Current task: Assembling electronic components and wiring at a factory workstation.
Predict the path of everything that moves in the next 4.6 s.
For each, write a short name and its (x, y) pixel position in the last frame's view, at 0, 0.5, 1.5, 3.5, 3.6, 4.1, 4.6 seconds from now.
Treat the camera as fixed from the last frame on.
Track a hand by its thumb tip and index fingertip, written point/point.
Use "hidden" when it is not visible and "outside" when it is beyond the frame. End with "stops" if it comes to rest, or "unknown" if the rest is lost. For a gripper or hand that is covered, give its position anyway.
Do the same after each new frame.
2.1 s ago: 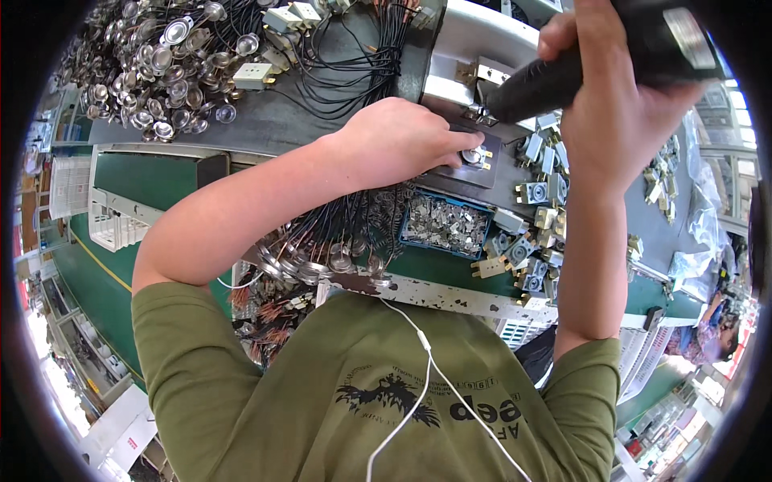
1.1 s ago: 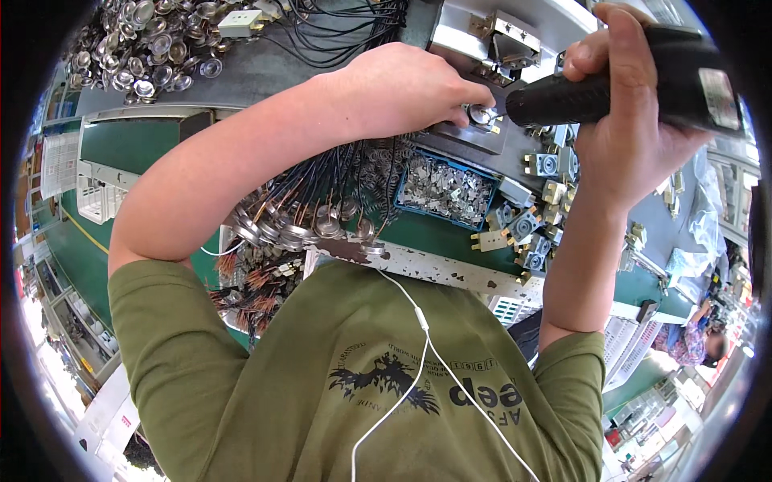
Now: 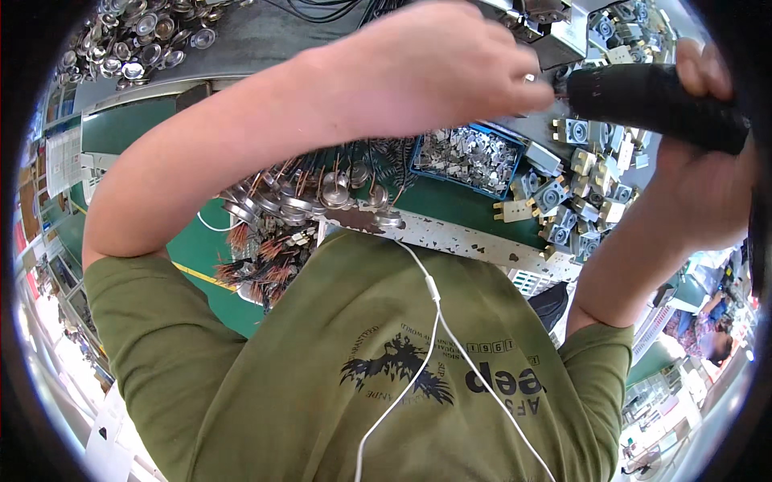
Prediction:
black electric screwdriver: (657, 102) hidden hidden hidden hidden hidden (673, 18)
left hand: (495, 102)/(516, 91) (471, 178)/(476, 176) (478, 160)/(491, 149) (475, 89)/(475, 76) (475, 89)/(474, 75) (467, 83)/(466, 75) (465, 83)/(469, 75)

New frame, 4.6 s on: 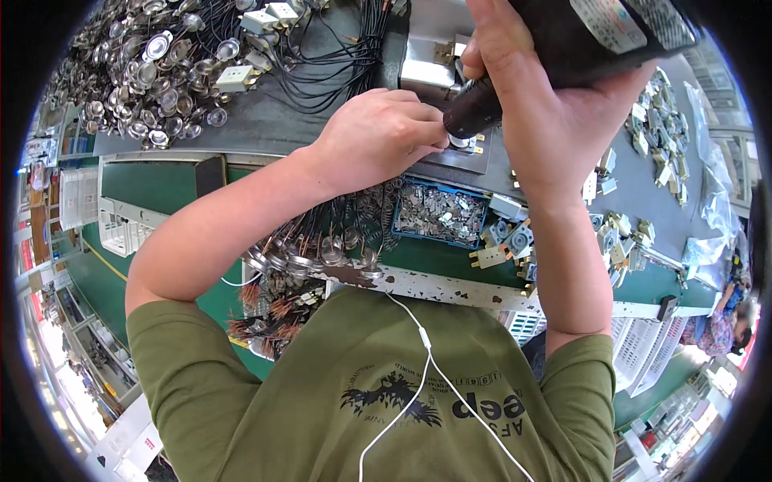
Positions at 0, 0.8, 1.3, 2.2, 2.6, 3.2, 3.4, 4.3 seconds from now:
black electric screwdriver: (567, 51) (546, 46) (575, 70) (555, 66) (555, 67) (585, 91) (650, 91) (578, 26)
thermostat body with metal disc: (464, 141) (470, 138) (470, 141) (468, 139) (470, 139) (460, 138) (483, 147) hidden
left hand: (434, 150)/(436, 143) (434, 144)/(434, 128) (440, 150)/(443, 128) (441, 145)/(440, 133) (441, 147)/(437, 125) (445, 148)/(443, 129) (450, 158)/(463, 141) (374, 133)/(380, 115)
right hand: (460, 10)/outside (448, 1)/outside (490, 22)/(508, 12) (463, 16)/outside (458, 25)/(478, 8) (606, 27)/outside (652, 31)/(659, 12) (568, 153)/(567, 117)

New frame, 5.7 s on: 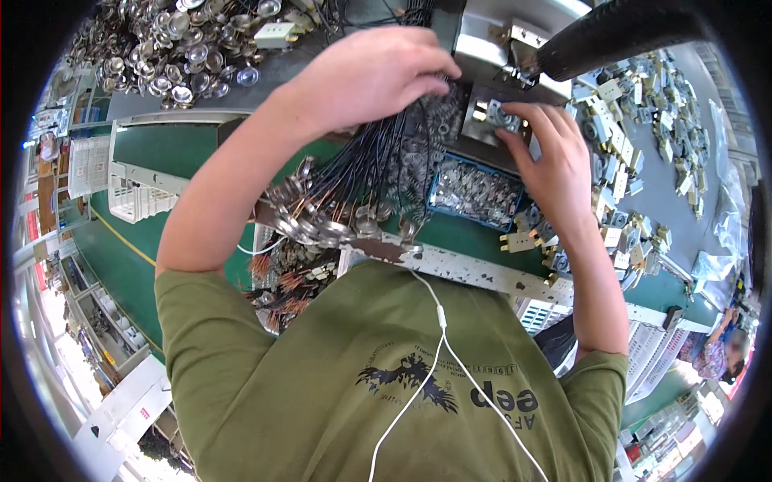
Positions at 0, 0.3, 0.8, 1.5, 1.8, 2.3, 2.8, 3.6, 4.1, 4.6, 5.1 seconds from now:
metal sensor disc with black lead: hidden hidden hidden (393, 244) (408, 253) (514, 156) (514, 194) (519, 163) (543, 204) (558, 177) (542, 165)
left hand: (441, 88)/(446, 72) (427, 58)/(443, 38) (403, 74)/(412, 52) (374, 165)/(380, 160) (377, 168)/(404, 162) (429, 41)/(427, 30) (506, 117)/(507, 103) (494, 115)/(492, 106) (496, 124)/(497, 115) (495, 158)/(513, 154) (472, 140)/(488, 137)
right hand: (506, 135)/(506, 106) (501, 162)/(490, 140) (396, 181)/(410, 176) (396, 198)/(392, 191) (403, 215)/(393, 195) (524, 176)/(517, 154) (506, 197)/(496, 183) (517, 167)/(512, 143) (520, 212)/(534, 159) (544, 183)/(538, 152) (545, 167)/(516, 143)

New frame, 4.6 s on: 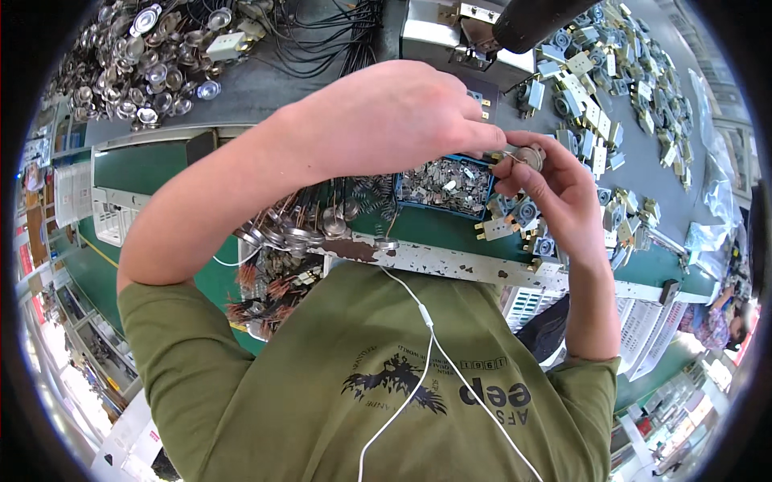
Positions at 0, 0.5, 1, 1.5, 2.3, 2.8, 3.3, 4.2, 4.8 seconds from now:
black electric screwdriver: (543, 14) (543, 14) (543, 14) (543, 14) (543, 14) (543, 14) (640, 59) (626, 20) outside
metal sensor disc with black lead: (528, 158) (508, 147) (540, 120) (495, 144) (448, 176) (465, 101) (467, 100) stops
left hand: (457, 144)/(476, 138) (428, 129)/(447, 123) (449, 152)/(452, 147) (412, 128)/(432, 121) (429, 189)/(437, 160) (451, 116)/(464, 89) (451, 114)/(460, 91) (445, 114)/(447, 99) (450, 115)/(465, 93)
right hand: (514, 166)/(505, 133) (512, 148)/(480, 127) (569, 135)/(542, 97) (486, 157)/(476, 145) (493, 153)/(498, 114) (681, 128)/(701, 96) unknown

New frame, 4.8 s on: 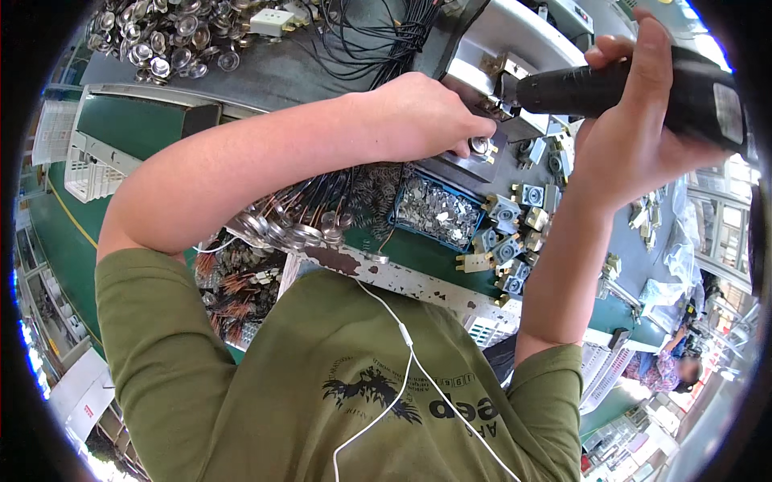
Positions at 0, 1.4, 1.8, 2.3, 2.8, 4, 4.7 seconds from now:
black electric screwdriver: (633, 94) (591, 128) (621, 152) (637, 111) (615, 60) (604, 133) (612, 172)
left hand: (459, 152)/(476, 135) (465, 154)/(465, 130) (461, 151)/(470, 129) (458, 154)/(463, 134) (457, 153)/(464, 135) (460, 151)/(468, 132) (459, 176)/(468, 164)
right hand: (671, 29)/(680, 29) (606, 91)/(613, 81) (647, 113)/(653, 106) (673, 63)/(680, 68) (629, 23)/(634, 21) (599, 74)/(608, 75) (608, 58)/(608, 51)

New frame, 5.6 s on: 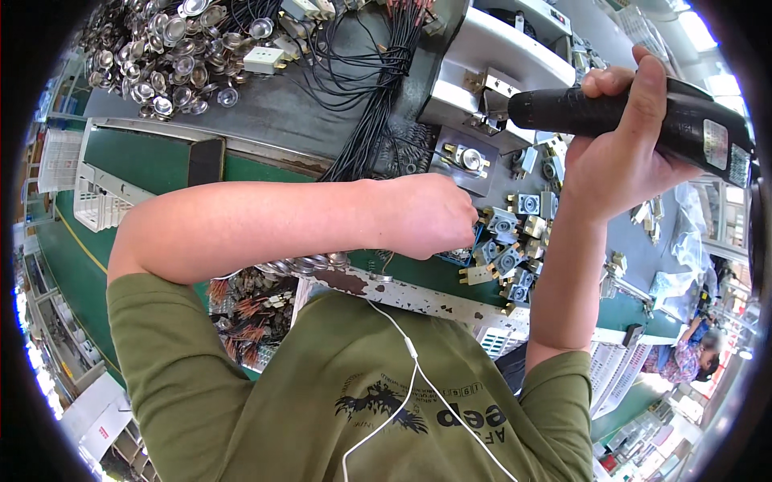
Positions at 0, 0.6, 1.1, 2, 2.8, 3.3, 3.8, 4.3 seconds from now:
black electric screwdriver: (633, 118) (597, 60) (530, 63) (549, 109) (562, 93) (607, 130) (616, 98) (616, 98)
gray thermostat body with brass terminals: (467, 159) (467, 159) (470, 161) (468, 160) (470, 163) (478, 161) (459, 175) (267, 80)
metal sensor disc with black lead: (472, 158) (472, 158) (469, 157) (467, 158) (468, 161) (479, 158) (457, 171) hidden
left hand: (433, 242)/(440, 234) (448, 212)/(457, 207) (449, 168)/(444, 157) (445, 164)/(445, 156) (448, 167)/(443, 144) (458, 172)/(460, 152) (436, 178)/(464, 160) (256, 85)/(251, 67)
right hand: (649, 62)/(652, 61) (592, 1)/outside outside (579, 66)/(640, 60) (489, 60)/(518, 46) (596, 75)/(603, 44) (519, 172)/(521, 130) (503, 178)/(490, 117)

